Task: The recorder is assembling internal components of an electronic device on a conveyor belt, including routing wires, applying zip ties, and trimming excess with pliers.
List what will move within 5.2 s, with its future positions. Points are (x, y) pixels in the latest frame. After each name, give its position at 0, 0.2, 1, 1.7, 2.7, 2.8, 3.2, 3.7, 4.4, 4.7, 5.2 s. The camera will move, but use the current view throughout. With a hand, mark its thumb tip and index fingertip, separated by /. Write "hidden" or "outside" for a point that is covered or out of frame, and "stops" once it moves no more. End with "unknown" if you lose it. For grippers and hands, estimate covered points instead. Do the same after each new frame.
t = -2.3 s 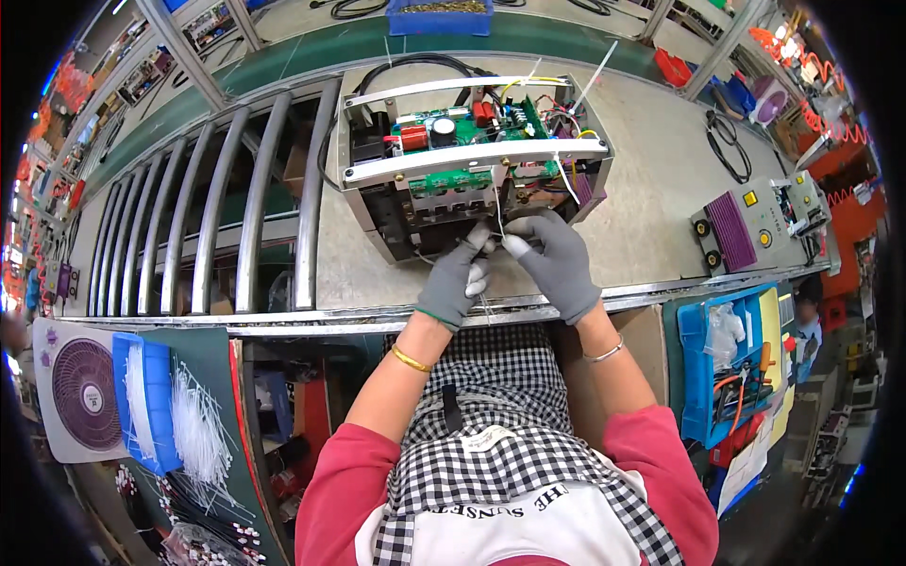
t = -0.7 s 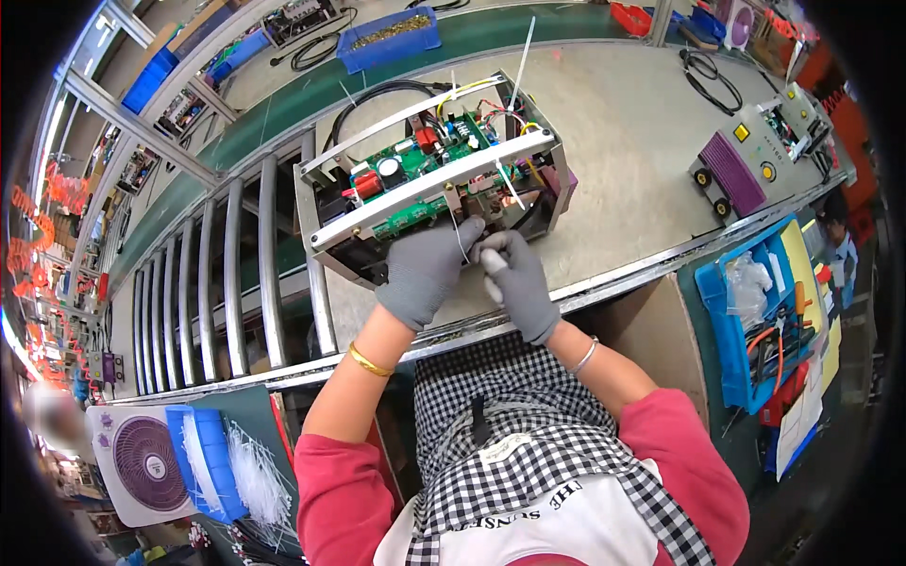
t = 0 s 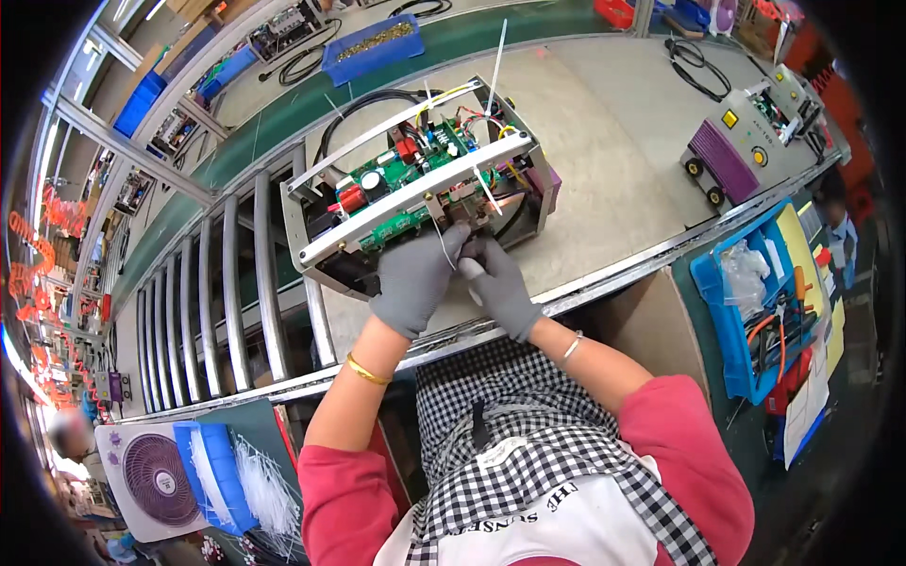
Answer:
open electronic device chassis with green circuit board: (420, 184) (420, 184) (420, 184) (413, 187) (388, 218) stops
left hand: (455, 246)/(466, 231) (458, 244)/(465, 231) (397, 301)/(373, 272) (340, 229)/(311, 215) (469, 350)/(372, 314) (460, 347)/(365, 321) (334, 329)/(280, 310) (408, 322)/(412, 317) (407, 298)/(402, 293) (399, 300)/(395, 293) (395, 304)/(394, 297)
right hand: (465, 260)/(467, 254) (490, 252)/(483, 254) (564, 221)/(554, 217) (549, 147)/(524, 153) (462, 141)/(455, 133) (472, 146)/(467, 137) (522, 244)/(526, 223) (434, 304)/(444, 297) (457, 284)/(459, 272) stops

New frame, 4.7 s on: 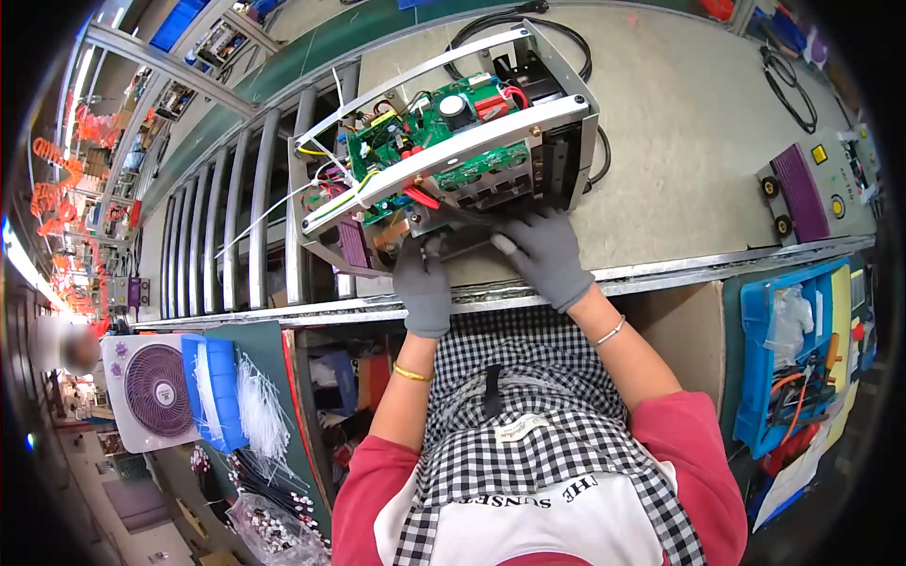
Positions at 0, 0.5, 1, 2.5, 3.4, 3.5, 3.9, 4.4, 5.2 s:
short white zip tie: hidden hidden hidden hidden (444, 255) (443, 259) (512, 204) (475, 206) (461, 204)
left hand: (434, 242)/(431, 234) (429, 246)/(430, 238) (436, 243)/(434, 238) (464, 226)/(447, 220) (456, 247)/(444, 227) (457, 246)/(443, 228) (456, 238)/(440, 239) (452, 239)/(440, 239) (450, 243)/(450, 238)
right hand: (501, 240)/(504, 229) (500, 243)/(502, 231) (501, 244)/(503, 231) (468, 238)/(471, 223) (454, 256)/(459, 245) (457, 252)/(461, 242) (541, 190)/(542, 187) (495, 207)/(506, 196) (474, 214)/(488, 196)

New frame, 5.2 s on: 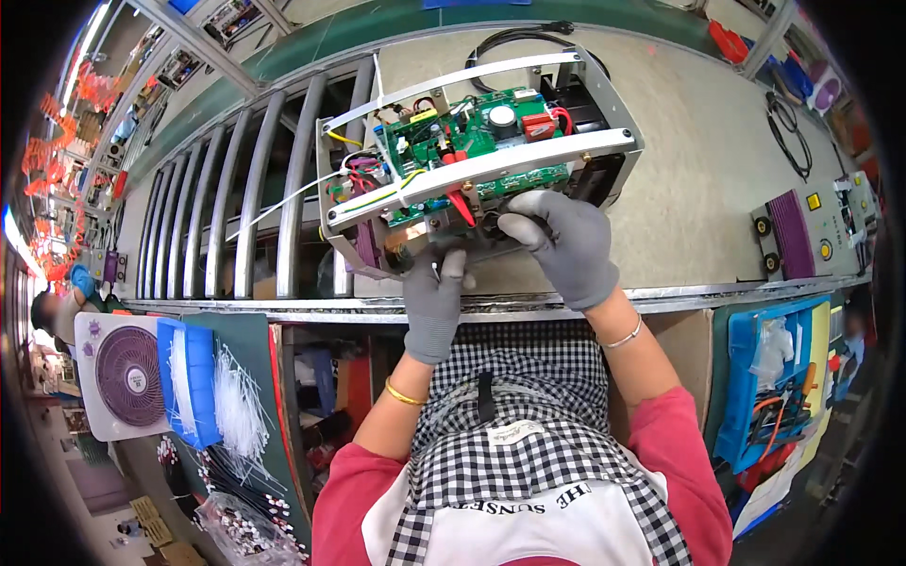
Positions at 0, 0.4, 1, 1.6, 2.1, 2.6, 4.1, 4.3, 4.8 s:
short white zip tie: (491, 214) (501, 203) (500, 217) (524, 223) hidden hidden hidden hidden (493, 243)
short white zip tie: (435, 272) (461, 273) (473, 252) (482, 244) (481, 259) (466, 246) hidden hidden (458, 246)
left hand: (465, 251)/(463, 246) (481, 253)/(482, 238) (491, 232)/(490, 228) (497, 227)/(497, 225) (493, 240)/(488, 234) (488, 242)/(490, 250) (486, 239)/(490, 237) (484, 245)/(489, 248) (476, 237)/(487, 247)
right hand: (503, 225)/(518, 209) (511, 216)/(517, 195) (512, 224)/(518, 215) (540, 228)/(547, 212) (514, 240)/(523, 228) (517, 237)/(523, 225) (501, 243)/(511, 229) (499, 244)/(507, 231) (512, 246)/(512, 231)

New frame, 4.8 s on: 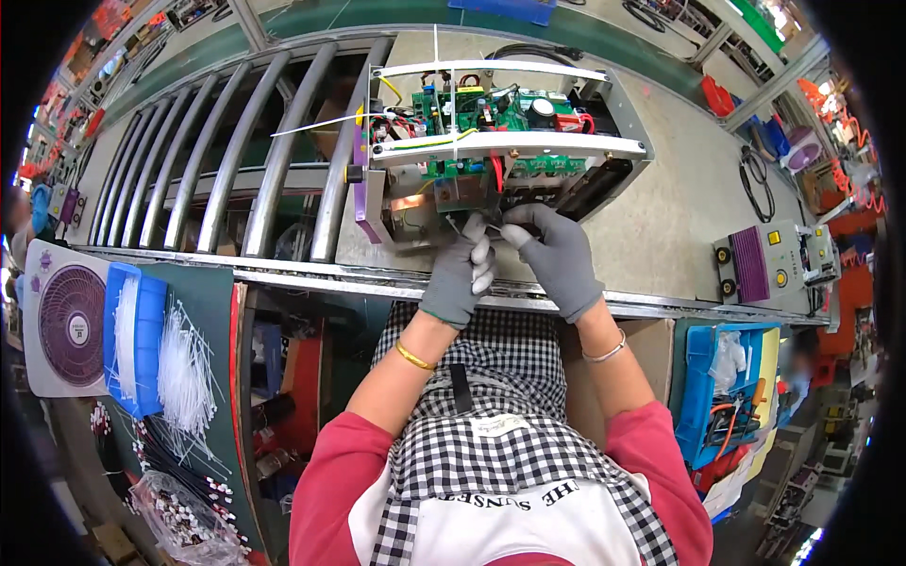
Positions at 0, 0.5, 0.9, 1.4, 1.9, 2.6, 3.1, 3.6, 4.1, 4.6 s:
short white zip tie: (491, 228) (491, 224) (496, 228) (492, 222) (487, 214) (478, 222) (472, 228) (472, 228) hidden hidden
short white zip tie: (454, 226) (453, 226) (460, 229) hidden hidden hidden (478, 260) (468, 180) (475, 168) (487, 172)
left hand: (474, 220)/(482, 232) (473, 216)/(482, 231) (485, 220)/(491, 239) (486, 214)/(473, 200) (482, 203)/(468, 195) (490, 202)/(477, 195) (491, 272)/(487, 245) (445, 207)/(446, 197) (470, 187)/(462, 186) (487, 196)/(480, 188)
right hand: (512, 232)/(513, 219) (509, 233)/(513, 222) (508, 235)/(510, 223) (468, 247)/(472, 238) (502, 228)/(518, 211) (507, 167)/(525, 131) (505, 248)/(512, 237) (534, 197)/(534, 166) (519, 170)/(503, 141) (526, 171)/(525, 159)

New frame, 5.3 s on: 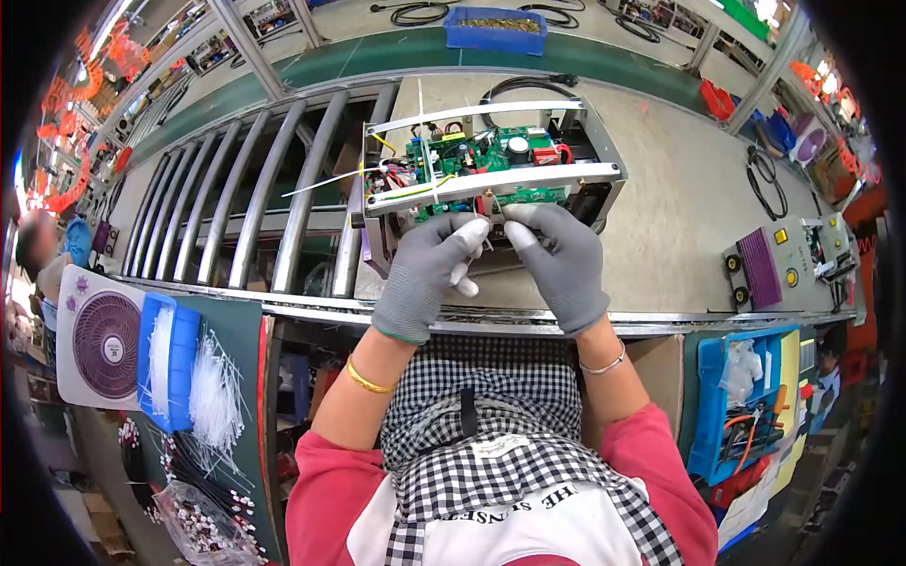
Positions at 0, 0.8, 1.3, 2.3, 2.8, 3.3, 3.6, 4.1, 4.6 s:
orange-handled cutting pliers: (747, 422) (747, 422) (747, 422) (747, 422) (748, 420) (779, 384) (581, 336) (531, 268) (518, 241)
short white zip tie: (491, 221) (493, 220) (486, 231) (467, 230) (467, 230) (467, 230) (467, 230) (467, 230) (480, 216)
left hand: (480, 223)/(490, 232) (485, 220)/(497, 221) (476, 228)/(454, 241) (460, 244)/(452, 231) (477, 296)/(480, 279) (520, 318)/(526, 296) (572, 351)/(581, 331) (482, 265)/(476, 248) (483, 242)/(480, 221)
right hand: (518, 229)/(516, 209) (502, 237)/(509, 226) (504, 256)/(508, 245) (503, 294)/(504, 282) (761, 401)/(767, 398) (778, 399)/(787, 386) (604, 351)/(606, 320) (539, 295)/(541, 240) (536, 260)/(523, 220)

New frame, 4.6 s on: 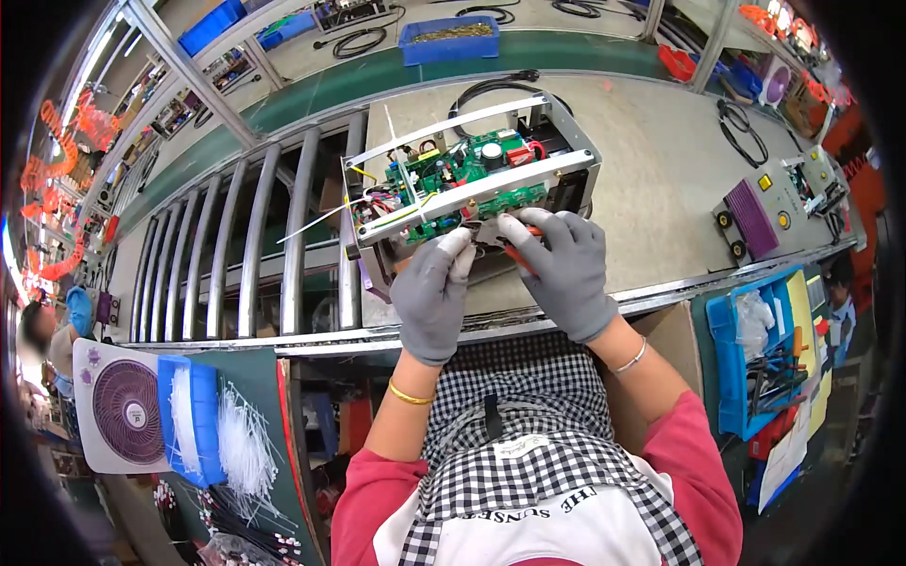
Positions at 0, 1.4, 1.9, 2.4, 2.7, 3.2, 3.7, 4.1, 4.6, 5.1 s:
orange-handled cutting pliers: (507, 243) (505, 275) (504, 281) (471, 202) (454, 204) (413, 186) (397, 184) (390, 178) (431, 117) (414, 109)
long white zip tie tail: (317, 219) (317, 219) (317, 219) (317, 219) (317, 219) (317, 219) (338, 188) (354, 166) (308, 113) (425, 126)
left hand: (473, 251)/(466, 231) (469, 281)/(471, 274) (473, 275)/(474, 274) (372, 210)/(374, 177) (415, 176)/(419, 172) (216, 169)/(244, 152) (357, 187)/(367, 170) (348, 174)/(361, 165) (320, 128)/(344, 125) (383, 148)/(403, 150)
right hand: (528, 257)/(508, 222) (524, 295)/(516, 254) (527, 295)/(512, 258) (517, 203)/(475, 159) (505, 196)/(460, 169) (460, 183)/(421, 157) (451, 198)/(417, 167) (463, 181)/(419, 167) (487, 131)/(452, 112) (473, 141)/(447, 139)

